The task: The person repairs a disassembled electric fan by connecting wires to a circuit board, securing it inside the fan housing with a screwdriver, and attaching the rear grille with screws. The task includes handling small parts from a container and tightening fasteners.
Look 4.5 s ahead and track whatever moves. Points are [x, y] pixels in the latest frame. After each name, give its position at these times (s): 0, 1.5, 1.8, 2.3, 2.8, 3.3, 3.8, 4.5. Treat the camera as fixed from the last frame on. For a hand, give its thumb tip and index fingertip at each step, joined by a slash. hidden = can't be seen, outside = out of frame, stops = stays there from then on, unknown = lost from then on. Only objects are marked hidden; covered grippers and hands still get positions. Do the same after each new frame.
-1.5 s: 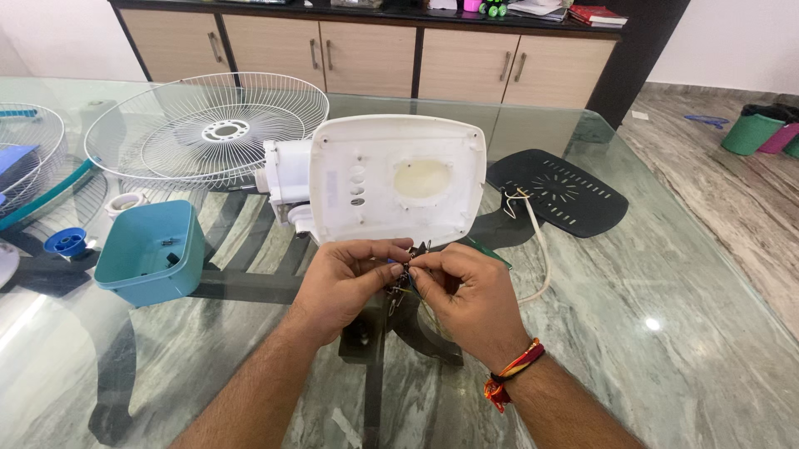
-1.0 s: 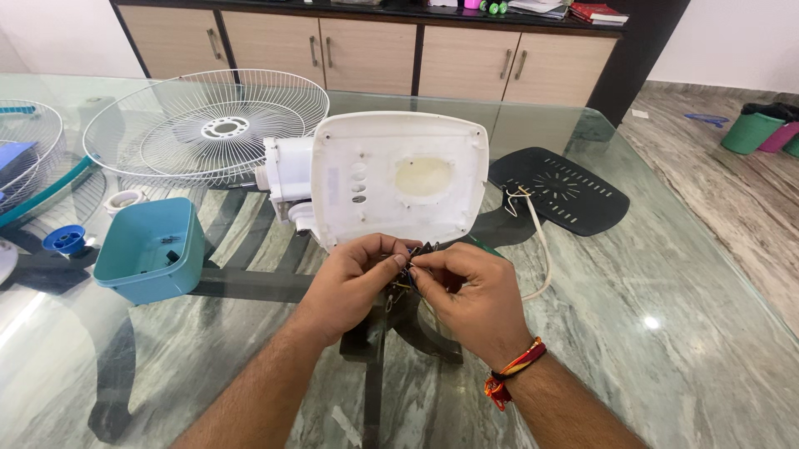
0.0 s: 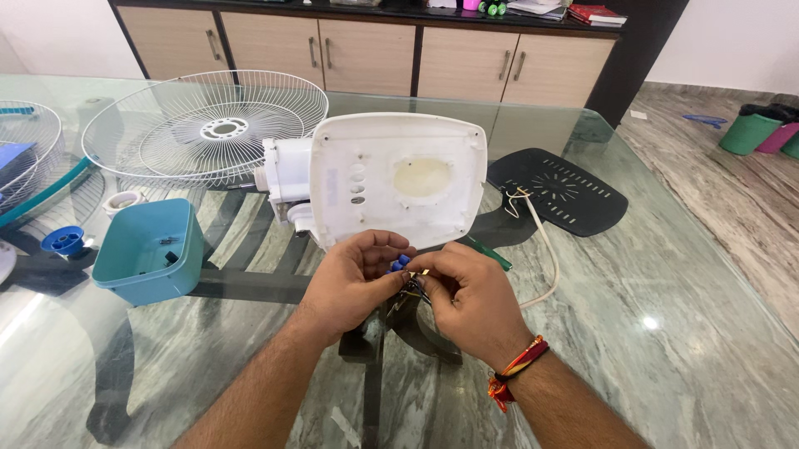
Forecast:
black switch board with blue buttons: [407, 274] [407, 278] [403, 279] [393, 285] [387, 281] [386, 286] [387, 284] [394, 285]
left hand: [405, 275]/[406, 247] [406, 272]/[398, 259] [406, 273]/[398, 260] [395, 277]/[389, 242] [387, 270]/[396, 236] [386, 278]/[400, 246] [388, 269]/[399, 250] [394, 270]/[405, 250]
right hand: [426, 279]/[411, 270] [426, 278]/[427, 274] [428, 288]/[428, 281] [427, 287]/[437, 259] [448, 269]/[442, 254] [424, 285]/[418, 280] [421, 274]/[407, 263] [416, 275]/[413, 266]

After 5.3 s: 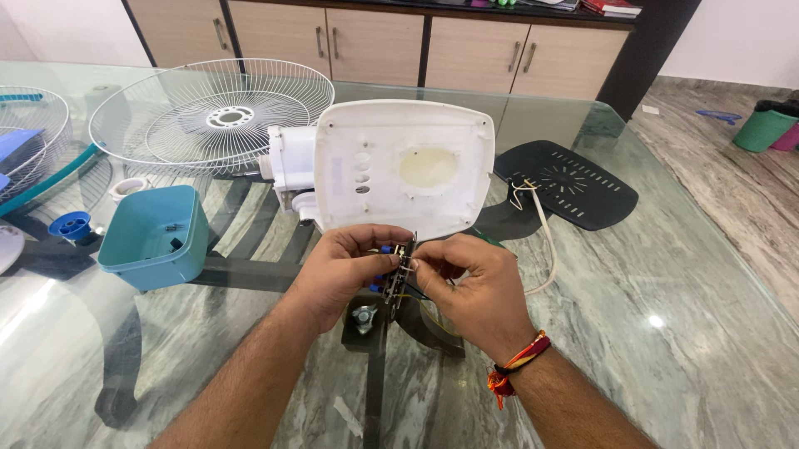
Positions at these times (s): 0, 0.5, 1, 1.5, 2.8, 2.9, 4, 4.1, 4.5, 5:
left hand: [396, 259]/[408, 239] [399, 263]/[410, 240] [401, 256]/[408, 245] [402, 256]/[405, 248] [405, 271]/[407, 250] [407, 273]/[409, 252] [407, 271]/[408, 254] stops
right hand: [418, 269]/[415, 259] [415, 268]/[412, 259] [417, 270]/[414, 260] [413, 271]/[406, 252] [419, 274]/[418, 267] [420, 275]/[419, 269] [423, 271]/[424, 269] stops

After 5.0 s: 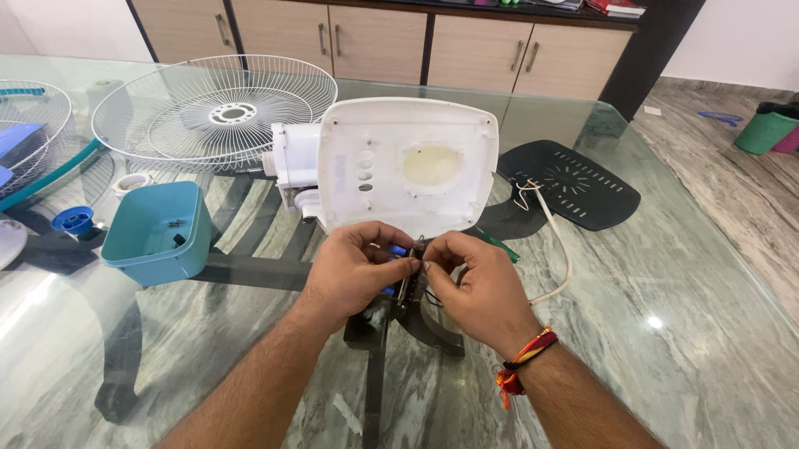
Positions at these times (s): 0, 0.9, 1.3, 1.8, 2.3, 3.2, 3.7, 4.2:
black switch board with blue buttons: [407, 278] [394, 266] [393, 268] [390, 257] [382, 254] [356, 274] stops
white plastic fan base housing: [407, 168] [407, 168] [407, 168] [407, 168] [407, 168] [402, 176] [408, 179] [428, 188]
white cable with colored wires: [567, 252] [567, 252] [567, 252] [567, 252] [566, 227] [540, 216] [496, 236] [492, 227]
left hand: [414, 265]/[410, 249] [398, 254]/[389, 239] [400, 251]/[394, 234] [395, 247]/[387, 233] [396, 250]/[385, 236] [330, 227]/[317, 202] [337, 232]/[329, 202] [342, 240]/[338, 204]
right hand: [433, 271]/[433, 270] [418, 302]/[422, 295] [422, 287]/[424, 286] [502, 234]/[511, 230] [556, 245]/[553, 236] [509, 227]/[497, 219] [486, 248]/[475, 237] [464, 236]/[477, 203]

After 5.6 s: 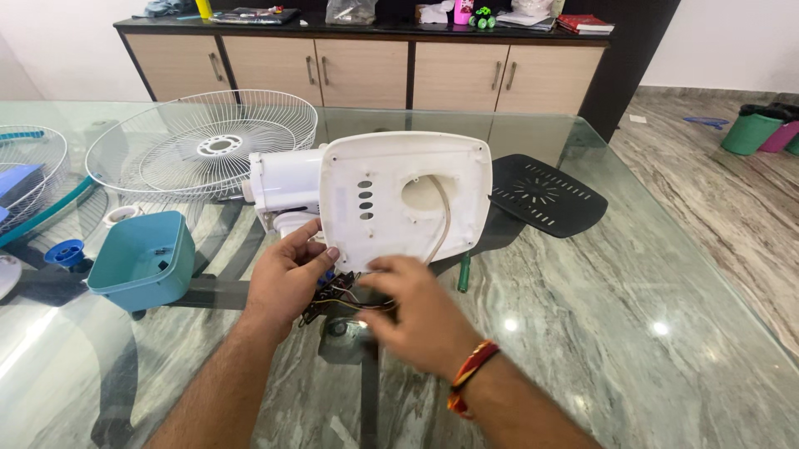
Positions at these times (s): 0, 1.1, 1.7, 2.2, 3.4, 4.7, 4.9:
black switch board with blue buttons: [331, 291] [384, 256] [371, 236] [405, 245] [412, 236] stops
white plastic fan base housing: [404, 201] [413, 203] [412, 198] [412, 198] [441, 220] [446, 227] [446, 227]
white cable with colored wires: [443, 231] [469, 217] [460, 219] [473, 220] stops
left hand: [335, 253]/[324, 222] [333, 240]/[342, 290] [350, 243]/[356, 262] [393, 271]/[379, 295] [390, 297]/[389, 235] [389, 294]/[388, 237] [395, 295]/[395, 241]
right hand: [360, 318]/[362, 284] [422, 257]/[420, 244] [402, 272]/[417, 238] [417, 257]/[421, 231] [402, 253]/[424, 212] [431, 247]/[423, 236] [431, 248]/[425, 237]

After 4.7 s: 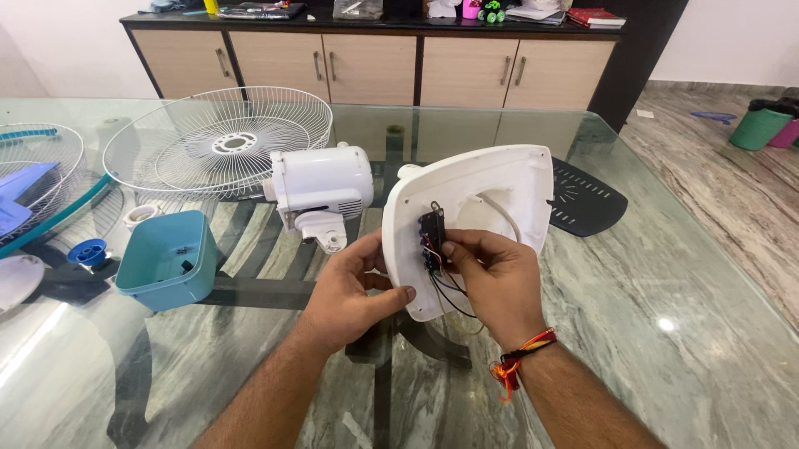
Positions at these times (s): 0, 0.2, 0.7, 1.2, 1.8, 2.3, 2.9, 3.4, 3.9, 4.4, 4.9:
black switch board with blue buttons: [432, 237] [433, 237] [433, 236] [431, 237] [426, 235] [422, 234] [403, 223] [380, 222] [399, 225] stops
white plastic fan base housing: [467, 226] [468, 226] [468, 225] [465, 226] [462, 223] [460, 223] [444, 218] [421, 220] [445, 217] stops
teal plastic parts container: [167, 259] [167, 259] [167, 259] [167, 259] [167, 259] [167, 259] [167, 259] [167, 259] [167, 259] [185, 283] [239, 293]
left hand: [409, 294]/[405, 235] [415, 295]/[413, 239] [414, 296]/[411, 241] [410, 294]/[407, 241] [402, 286]/[400, 230] [399, 286]/[398, 232] [380, 259]/[376, 216] [364, 253]/[347, 225] [175, 278]/[88, 262] [205, 293]/[171, 313] [172, 281]/[177, 276]
right hand: [450, 247]/[441, 235] [450, 247]/[443, 236] [446, 250]/[443, 237] [448, 252]/[441, 241] [453, 251]/[443, 239] [440, 264]/[438, 253] [511, 217]/[509, 207] [530, 241]/[528, 243] [416, 308]/[416, 299] [375, 338]/[372, 327] [367, 354]/[360, 340]

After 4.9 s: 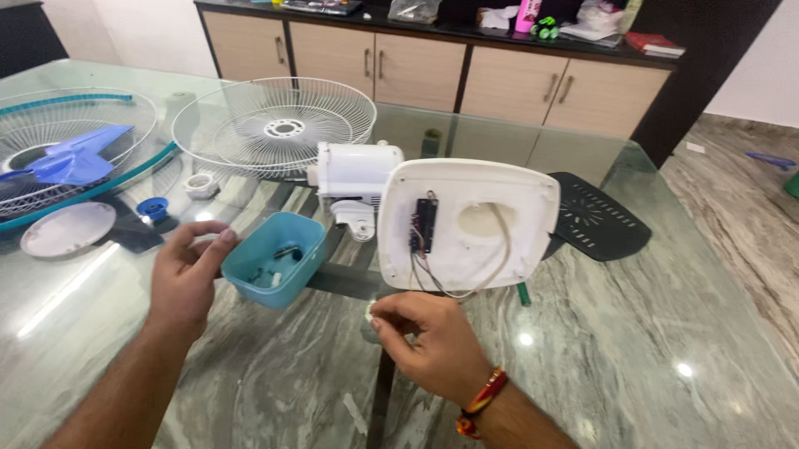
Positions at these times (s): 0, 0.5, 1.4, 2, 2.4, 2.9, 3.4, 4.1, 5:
teal plastic parts container: [276, 258] [285, 245] [268, 217] [271, 215] [273, 219] stops
left hand: [224, 238]/[228, 234] [259, 202]/[268, 204] [240, 181]/[263, 172] [251, 191]/[261, 167] [253, 194]/[264, 171] [256, 199]/[265, 172] [260, 205]/[266, 171] stops
right hand: [380, 325]/[375, 313] [360, 300]/[366, 266] [289, 221]/[303, 199] [269, 235]/[265, 230] [280, 245]/[265, 211] [297, 242]/[279, 215] [290, 259]/[282, 204] [290, 254]/[282, 209] [296, 262]/[302, 202]

